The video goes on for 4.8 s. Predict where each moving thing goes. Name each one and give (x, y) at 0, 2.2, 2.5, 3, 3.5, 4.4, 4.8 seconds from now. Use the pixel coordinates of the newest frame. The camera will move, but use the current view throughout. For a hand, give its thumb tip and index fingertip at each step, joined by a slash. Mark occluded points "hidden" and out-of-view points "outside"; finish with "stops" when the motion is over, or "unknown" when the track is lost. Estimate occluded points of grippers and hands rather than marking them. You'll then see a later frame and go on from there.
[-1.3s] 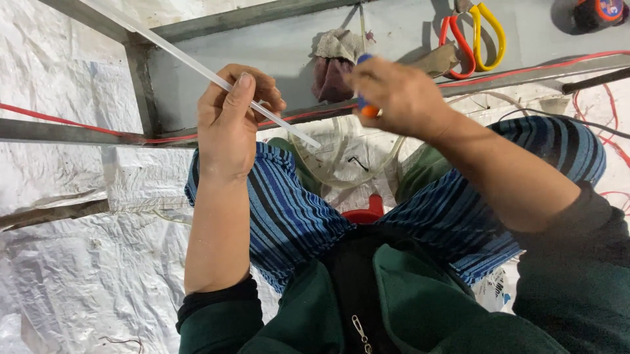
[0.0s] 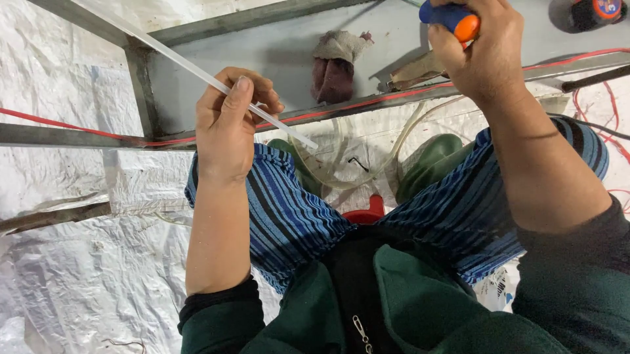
translucent white glue stick: (197, 71) (211, 51) (212, 56) (219, 59) (215, 63) (220, 65) (214, 65)
blue and orange screwdriver: (429, 13) hidden (574, 28) (555, 50) (580, 23) (580, 32) (580, 34)
left hand: (243, 82)/(262, 85) (256, 68)/(272, 78) (258, 77)/(273, 82) (264, 84)/(279, 87) (264, 90)/(277, 89) (271, 95)/(282, 93) (264, 93)/(276, 90)

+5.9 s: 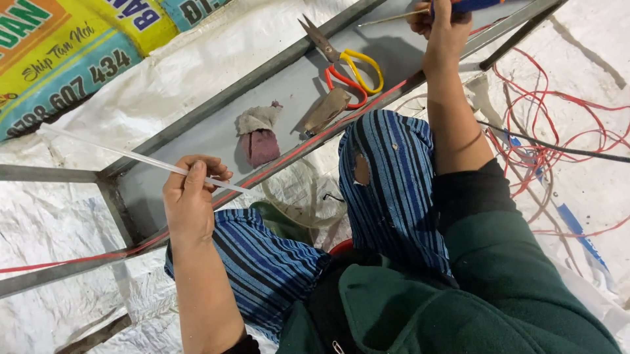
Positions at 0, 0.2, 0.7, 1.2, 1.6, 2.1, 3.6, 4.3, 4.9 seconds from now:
blue and orange screwdriver: (438, 8) (428, 11) (444, 16) (465, 15) (474, 29) outside outside outside outside
right hand: outside/(427, 4) (418, 4)/(413, 6) (439, 8)/(438, 26) (460, 10)/(472, 1) (458, 37)/(486, 16) outside outside outside outside

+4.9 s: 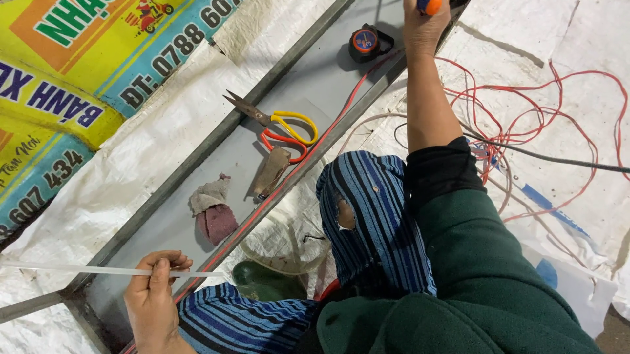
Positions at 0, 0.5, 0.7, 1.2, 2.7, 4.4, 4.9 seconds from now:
translucent white glue stick: (111, 270) (110, 270) (110, 271) (115, 266) (120, 267) (196, 224) (209, 225)
blue and orange screwdriver: (425, 3) (420, 3) (428, 3) (403, 6) (436, 14) hidden hidden
left hand: (163, 263)/(176, 256) (164, 262)/(176, 256) (163, 262)/(176, 257) (166, 259)/(178, 255) (172, 260)/(182, 255) (213, 252)/(217, 245) (217, 253)/(220, 246)
right hand: outside outside outside (392, 8)/(403, 1) (426, 13)/(435, 3) outside/(427, 4) unknown

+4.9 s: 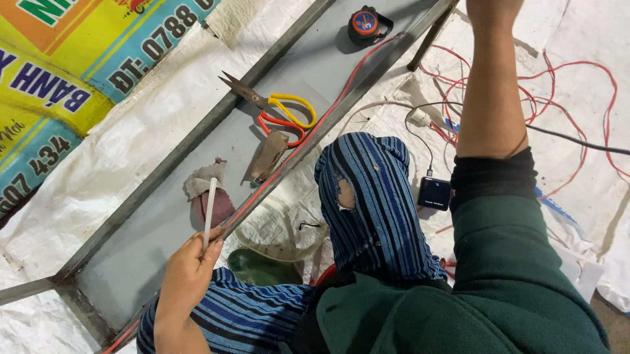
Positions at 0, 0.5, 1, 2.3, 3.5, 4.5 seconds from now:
translucent white glue stick: (209, 216) (207, 213) (204, 210) (202, 211) (203, 208) (210, 200)
blue and orange screwdriver: hidden hidden (516, 37) (503, 22) (496, 21) (394, 68)
left hand: (218, 244)/(220, 238) (216, 242)/(214, 248) (216, 240)/(218, 233) (215, 241)/(217, 234) (215, 240)/(217, 231) (218, 233)/(220, 222)

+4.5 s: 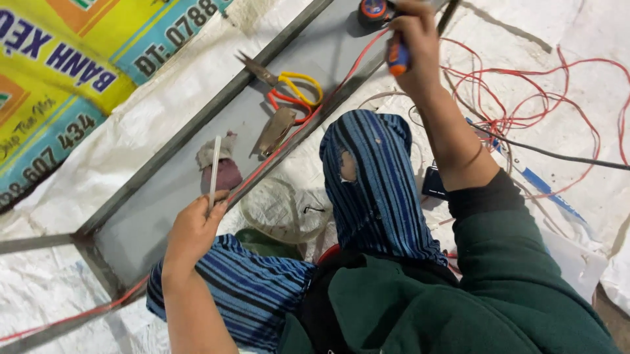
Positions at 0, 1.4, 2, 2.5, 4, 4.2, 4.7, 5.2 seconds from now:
translucent white glue stick: (215, 174) (171, 177) (172, 173) (165, 176) (159, 179) stops
blue and orange screwdriver: (397, 35) (324, 52) stops
scissors with red and yellow handles: (277, 83) (267, 81) (261, 35) (422, 40) (480, 11) (478, 9) outside outside
brown scrap of cardboard: (275, 131) (266, 121) (273, 105) stops
left hand: (221, 206)/(224, 196) (196, 203)/(201, 195) (196, 200)/(200, 194) (190, 203)/(194, 195) (180, 201)/(183, 195) (179, 201)/(182, 196) (176, 206)/(180, 202) (173, 207)/(177, 203)
right hand: (386, 37)/(388, 22) (274, 90)/(270, 79) (271, 56)/(257, 7) (437, 38)/(413, 35) (512, 5)/(464, 26) outside/(466, 23) outside/(467, 14) outside/(472, 7)

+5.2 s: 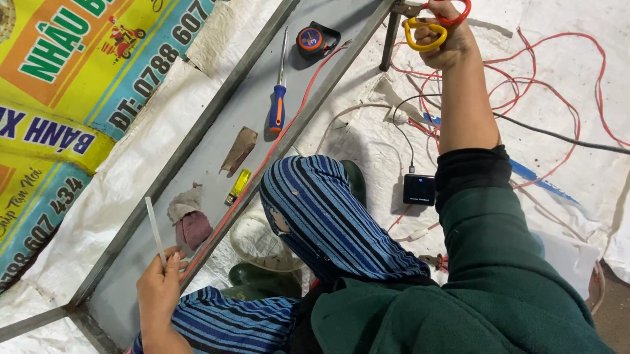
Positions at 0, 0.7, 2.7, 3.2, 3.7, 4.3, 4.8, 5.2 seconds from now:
translucent white glue stick: (156, 234) (161, 231) (169, 232) (170, 233) (169, 234) (170, 236) (103, 301) (302, 266)
scissors with red and yellow handles: (417, 13) (410, 47) hidden hidden (417, 13) (414, 37) (438, 28) (339, 16)
left hand: (175, 258)/(179, 253) (177, 255)/(180, 250) (182, 257)/(185, 251) (183, 258)/(185, 251) (182, 259)/(185, 252) (182, 261)/(184, 254) (156, 290)/(165, 274) outside
right hand: outside/(422, 15) (405, 58)/(403, 54) unknown

